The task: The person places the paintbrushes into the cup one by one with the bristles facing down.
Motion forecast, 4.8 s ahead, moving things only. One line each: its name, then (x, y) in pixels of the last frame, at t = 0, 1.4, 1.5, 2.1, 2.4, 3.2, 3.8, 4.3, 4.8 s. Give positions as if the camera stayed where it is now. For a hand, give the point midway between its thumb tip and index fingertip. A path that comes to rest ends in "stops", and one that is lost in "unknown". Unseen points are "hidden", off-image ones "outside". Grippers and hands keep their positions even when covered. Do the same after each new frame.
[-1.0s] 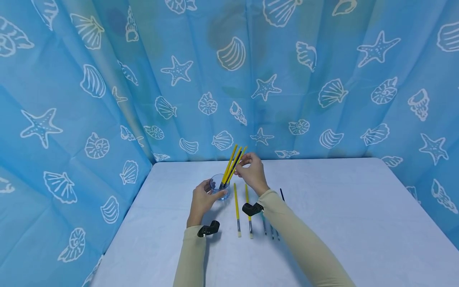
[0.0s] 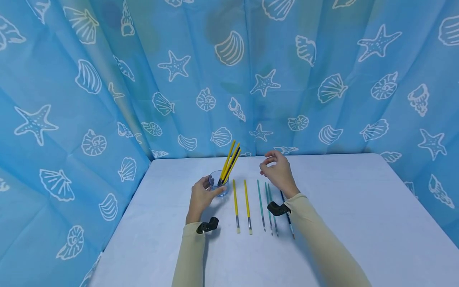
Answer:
dark blue paintbrush: (287, 214) (287, 214) (287, 214) (287, 211) (288, 210) (283, 204) (279, 188) (277, 177) (270, 169)
right hand: (265, 159) (284, 188) (284, 189) (285, 199) (285, 201) (282, 190) (284, 177) (283, 169) (278, 161)

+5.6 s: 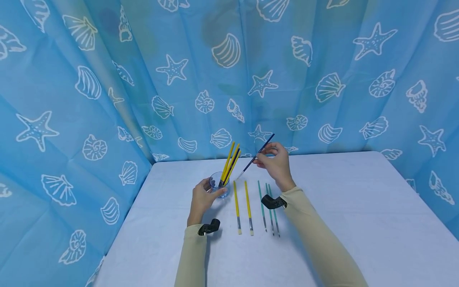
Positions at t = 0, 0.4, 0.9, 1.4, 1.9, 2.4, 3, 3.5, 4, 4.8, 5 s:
dark blue paintbrush: (255, 158) (244, 158) (236, 163) (234, 167) (231, 171) stops
teal paintbrush: (274, 211) (274, 211) (274, 211) (274, 211) (274, 211) (274, 211) (274, 211) (274, 211) (274, 209) (286, 209) (286, 209)
right hand: (263, 151) (253, 150) (243, 156) (240, 161) (242, 160) (260, 162) (276, 176) (274, 186) (275, 195) (282, 197) (282, 197)

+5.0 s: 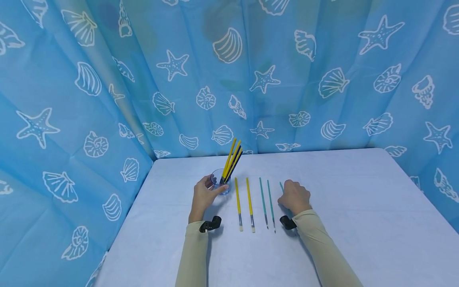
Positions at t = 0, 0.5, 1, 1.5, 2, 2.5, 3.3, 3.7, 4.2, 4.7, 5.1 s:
teal paintbrush: (288, 207) (289, 203) (286, 192) (279, 183) (272, 172) (259, 166) (241, 163) (236, 166) (234, 168) stops
right hand: (284, 194) (288, 190) (290, 176) (288, 170) (280, 164) (269, 157) (250, 154) (243, 158) (240, 162) (244, 161) (254, 163)

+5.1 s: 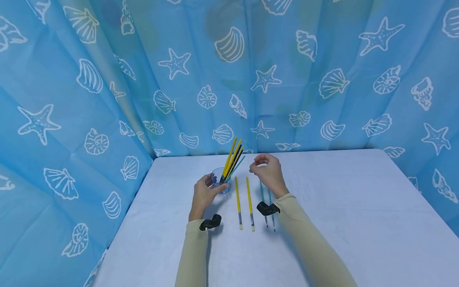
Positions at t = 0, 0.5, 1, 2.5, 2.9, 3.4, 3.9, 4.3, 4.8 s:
teal paintbrush: (271, 206) (271, 206) (271, 206) (276, 205) (277, 203) (277, 197) (275, 189) (273, 183) (271, 174)
right hand: (255, 162) (271, 168) (279, 175) (274, 197) (277, 194) (279, 185) (280, 178) (280, 175) (276, 169)

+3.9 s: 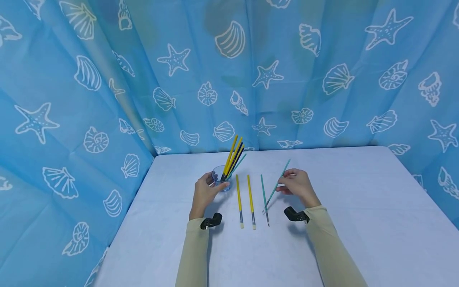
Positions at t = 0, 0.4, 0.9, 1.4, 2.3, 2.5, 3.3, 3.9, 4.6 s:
teal paintbrush: (276, 187) (275, 181) (272, 173) (261, 168) (242, 162) (239, 162) (235, 165) stops
right hand: (282, 176) (282, 174) (278, 168) (267, 163) (249, 155) (247, 155) (241, 160) (253, 155) (268, 161)

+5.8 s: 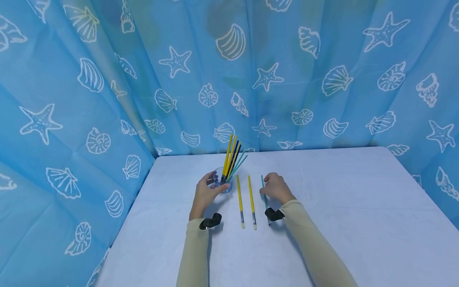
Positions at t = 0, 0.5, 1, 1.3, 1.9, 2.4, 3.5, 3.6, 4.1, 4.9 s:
teal paintbrush: (265, 200) (266, 201) (267, 202) (263, 200) (258, 188) (254, 180) (243, 164) (243, 163) (237, 163) (234, 168)
right hand: (265, 185) (266, 190) (265, 191) (264, 188) (264, 178) (261, 172) (250, 159) (249, 158) (244, 158) (239, 162)

